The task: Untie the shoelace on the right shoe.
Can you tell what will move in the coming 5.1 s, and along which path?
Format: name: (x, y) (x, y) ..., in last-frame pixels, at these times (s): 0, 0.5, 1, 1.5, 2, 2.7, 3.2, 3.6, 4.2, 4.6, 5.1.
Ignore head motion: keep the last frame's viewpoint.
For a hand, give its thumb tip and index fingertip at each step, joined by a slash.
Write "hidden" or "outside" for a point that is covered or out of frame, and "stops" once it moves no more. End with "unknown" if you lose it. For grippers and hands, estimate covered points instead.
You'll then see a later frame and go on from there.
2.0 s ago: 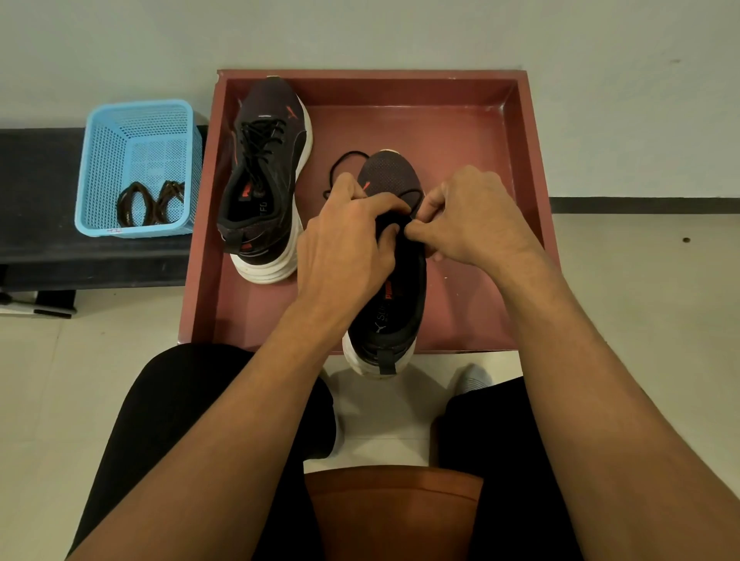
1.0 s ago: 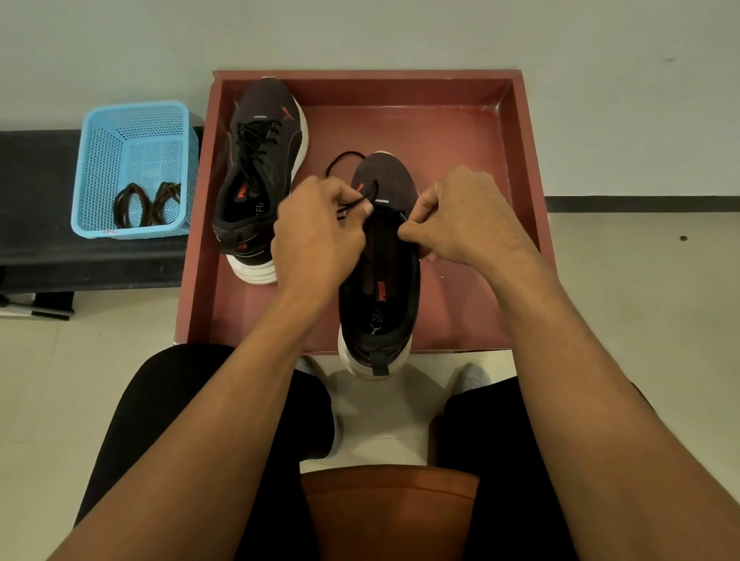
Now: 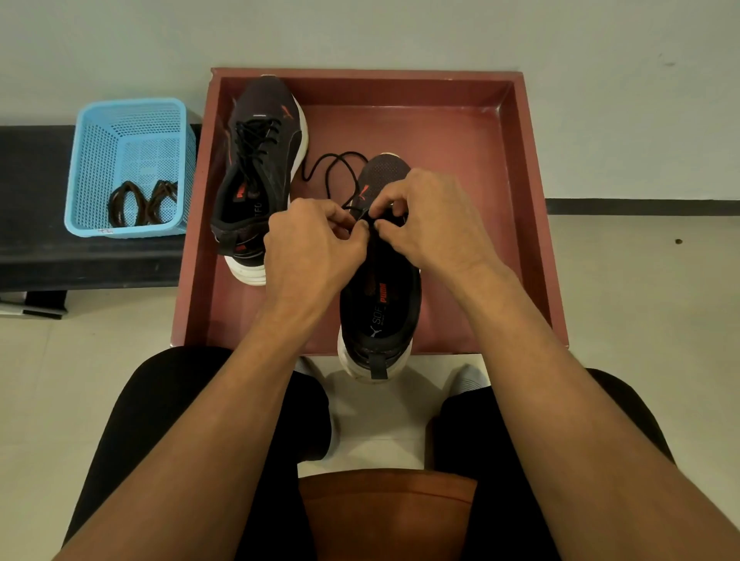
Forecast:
black shoelace: (350, 189) (354, 193) (349, 190) (388, 209) (356, 203) (356, 206) (419, 213) (366, 209) (356, 203) (395, 206) (369, 211)
right hand: (372, 220)/(370, 209) (436, 192)/(438, 201) (366, 223)/(371, 217) (444, 191)/(444, 186) (371, 217)/(374, 219) (364, 225)/(367, 214) (434, 190)/(446, 195) (388, 204)/(388, 198) (373, 208)/(377, 216) (425, 193)/(429, 198) (377, 210)/(382, 197)

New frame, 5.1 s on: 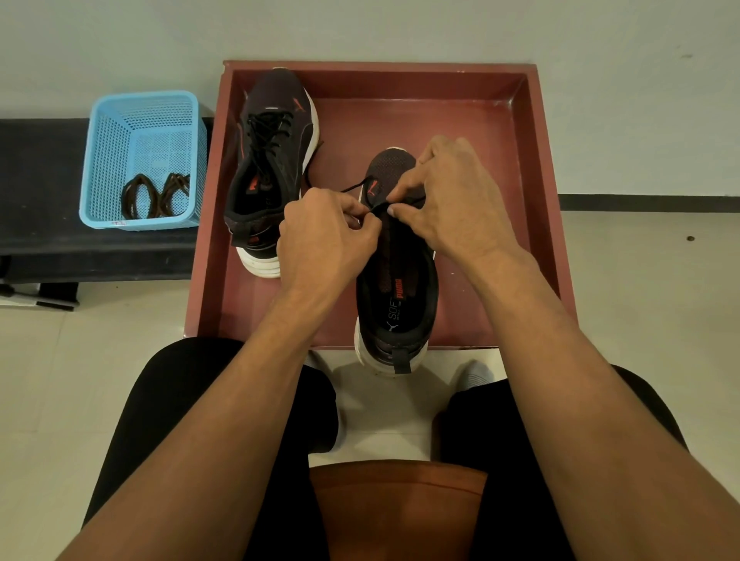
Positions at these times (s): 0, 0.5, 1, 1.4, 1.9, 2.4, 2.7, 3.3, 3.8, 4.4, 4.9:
black shoelace: (382, 205) (407, 194) (387, 205) (387, 206) (415, 203) (379, 208) (443, 213) (447, 218) (420, 213) (409, 187) (411, 192)
left hand: (374, 209)/(373, 208) (372, 211)/(375, 210) (373, 211)/(374, 209) (372, 211)/(373, 209) (372, 211)/(373, 208) (375, 210)/(377, 204) (370, 212)/(374, 207) (393, 213)/(394, 194) (410, 214)/(404, 201) (392, 187)/(381, 182) (405, 217)/(394, 210)
right hand: (390, 204)/(395, 191) (430, 174)/(433, 181) (395, 203)/(396, 185) (401, 197)/(410, 198) (416, 186)/(419, 171) (389, 202)/(397, 201) (456, 175)/(464, 185) (435, 177)/(442, 180) (414, 231)/(427, 235) stops

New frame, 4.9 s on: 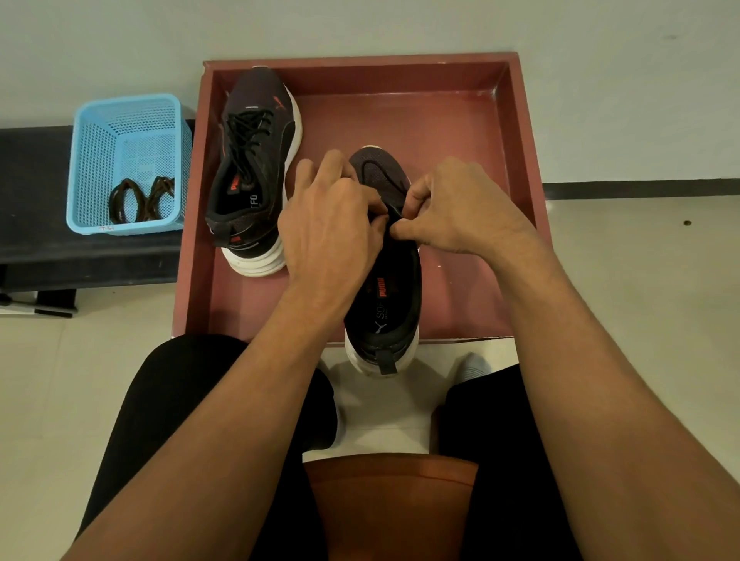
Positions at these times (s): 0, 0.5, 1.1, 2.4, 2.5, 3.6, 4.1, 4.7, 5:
black shoelace: (391, 185) (369, 181) (383, 190) (370, 181) (367, 179) (386, 189) (388, 190) (395, 188) (409, 190)
left hand: (387, 211)/(375, 204) (334, 194)/(332, 187) (375, 205)/(363, 204) (323, 180)/(321, 181) (343, 186)/(340, 172) (365, 202)/(370, 182) (376, 206)/(365, 206) (348, 175)/(343, 173) (350, 174)/(345, 173)
right hand: (393, 229)/(406, 227) (394, 230)/(409, 228) (395, 230)/(408, 229) (393, 228)/(409, 228) (394, 228)/(409, 229) (396, 228)/(410, 228) (394, 231)/(408, 230) (424, 188)/(428, 196) (435, 216)/(438, 166)

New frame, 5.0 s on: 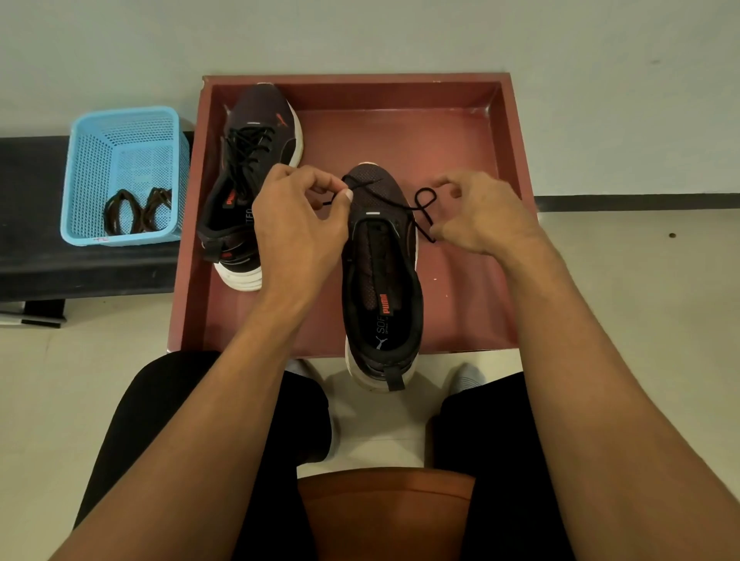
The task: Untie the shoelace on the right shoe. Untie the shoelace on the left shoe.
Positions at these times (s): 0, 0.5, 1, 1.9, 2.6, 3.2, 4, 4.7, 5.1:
black sneaker with white sole: (382, 276) (382, 276) (382, 276) (382, 276) (382, 276) (382, 276) (382, 276) (369, 299) (357, 236)
black shoelace: (405, 205) (383, 200) (386, 164) (480, 56) (469, 121) (462, 119) (461, 130) stops
left hand: (347, 189)/(342, 187) (349, 193)/(345, 191) (359, 168)/(357, 170) (456, 129)/(449, 110) (459, 119)/(457, 112) (409, 120)/(426, 110) (374, 119)/(380, 98) (354, 292)/(342, 280) (343, 218)/(329, 220)
right hand: (430, 229)/(432, 180) (414, 228)/(412, 211) (396, 175)/(397, 168) (495, 30)/(507, 27) (483, 112)/(476, 106) (473, 125)/(478, 111) (463, 93)/(450, 76) (402, 287)/(399, 256) (393, 213)/(392, 197)

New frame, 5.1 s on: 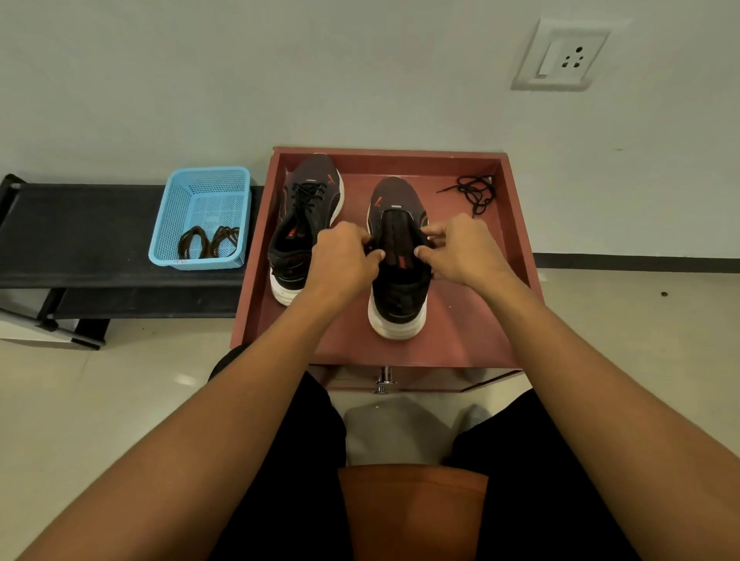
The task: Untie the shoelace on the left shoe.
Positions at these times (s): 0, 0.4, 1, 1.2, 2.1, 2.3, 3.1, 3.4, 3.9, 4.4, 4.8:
black sneaker with white sole: (398, 257) (391, 231) (362, 240) stops
black sneaker with white sole: (303, 228) (303, 228) (303, 228) (303, 235) (330, 291) (335, 306) stops
black shoelace: (308, 197) (308, 197) (308, 197) (308, 197) (308, 197) (308, 197) (330, 270) (332, 272) (332, 282) (334, 275) (335, 283)
left hand: (380, 251)/(368, 253) (374, 224)/(362, 229) (295, 195)/(294, 174) (288, 218)/(281, 197) (314, 305)/(311, 286) (326, 323)/(318, 301) (335, 298)/(322, 293) (317, 294)/(314, 297) (255, 304)/(250, 307) (305, 297)/(301, 297) (320, 296)/(322, 286)
right hand: (418, 250)/(417, 239) (409, 222)/(409, 212) (341, 194)/(351, 179) (308, 218)/(326, 206) (344, 304)/(342, 281) (353, 320)/(348, 293) (333, 272)/(334, 272) (340, 271)/(344, 273) (401, 234)/(401, 239) (369, 247)/(370, 244) (348, 290)/(342, 281)

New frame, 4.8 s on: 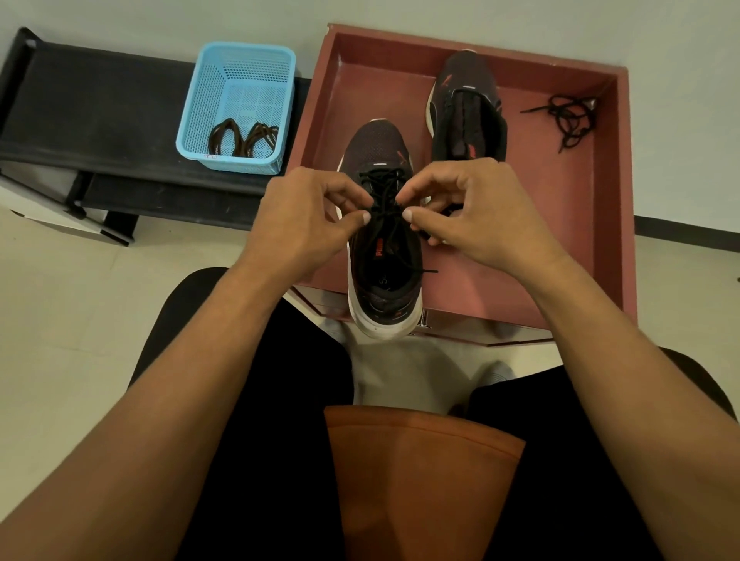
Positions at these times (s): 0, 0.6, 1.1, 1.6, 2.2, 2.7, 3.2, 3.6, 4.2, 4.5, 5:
black shoelace: (384, 206) (385, 199) (387, 198) (385, 204) (392, 193) (392, 197) (402, 203) (374, 193) (396, 192) (374, 186) (376, 192)
left hand: (373, 215)/(376, 203) (373, 201)/(371, 200) (376, 204)/(379, 186) (314, 162)/(304, 143) (382, 201)/(385, 186) (393, 223)/(390, 201) (405, 219)/(402, 203) (352, 180)/(343, 180) (412, 223)/(400, 207) (358, 158)/(341, 168) (362, 179)/(327, 182)
right hand: (408, 213)/(402, 200) (405, 208)/(404, 207) (406, 212)/(402, 201) (463, 154)/(474, 128) (414, 186)/(427, 195) (412, 221)/(412, 230) (413, 219)/(412, 228) (417, 222)/(417, 230) (419, 220)/(419, 228) (419, 221)/(421, 231) (413, 222)/(417, 233)

